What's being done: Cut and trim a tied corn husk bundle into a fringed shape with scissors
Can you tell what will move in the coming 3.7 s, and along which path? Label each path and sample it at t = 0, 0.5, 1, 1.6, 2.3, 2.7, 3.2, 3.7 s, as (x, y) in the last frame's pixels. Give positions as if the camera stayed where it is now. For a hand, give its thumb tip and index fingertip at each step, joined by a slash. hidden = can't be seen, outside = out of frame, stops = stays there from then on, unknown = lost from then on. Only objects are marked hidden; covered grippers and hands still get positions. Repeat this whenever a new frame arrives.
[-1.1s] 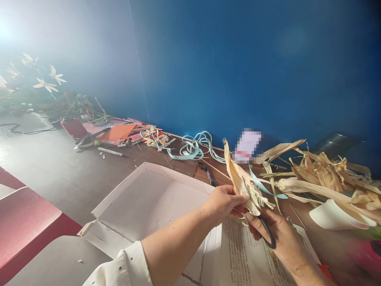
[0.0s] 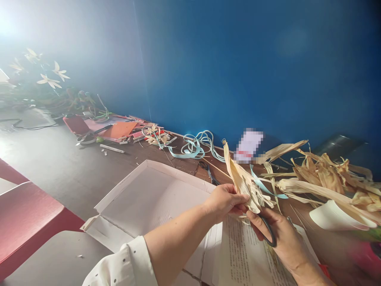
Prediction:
dried corn husk leaf: (239, 181) (238, 182) (237, 181) (237, 182) (242, 187) (239, 187) (221, 172) (232, 183)
black-handled scissors: (263, 222) (260, 224) (261, 224) (261, 224) (281, 207) (277, 208) (274, 207) (278, 204)
left hand: (255, 196)/(243, 196) (246, 193)/(241, 193) (247, 194)/(243, 195) (246, 194)/(243, 194) (249, 201)/(243, 199) (253, 194)/(246, 198) (229, 172)/(226, 175) (232, 191)/(234, 190)
right hand: (245, 212)/(251, 225) (241, 217)/(250, 228) (245, 210)/(254, 230) (245, 210)/(249, 224) (260, 204)/(262, 195) (256, 210)/(262, 198) (255, 207)/(262, 199) (259, 200)/(267, 193)

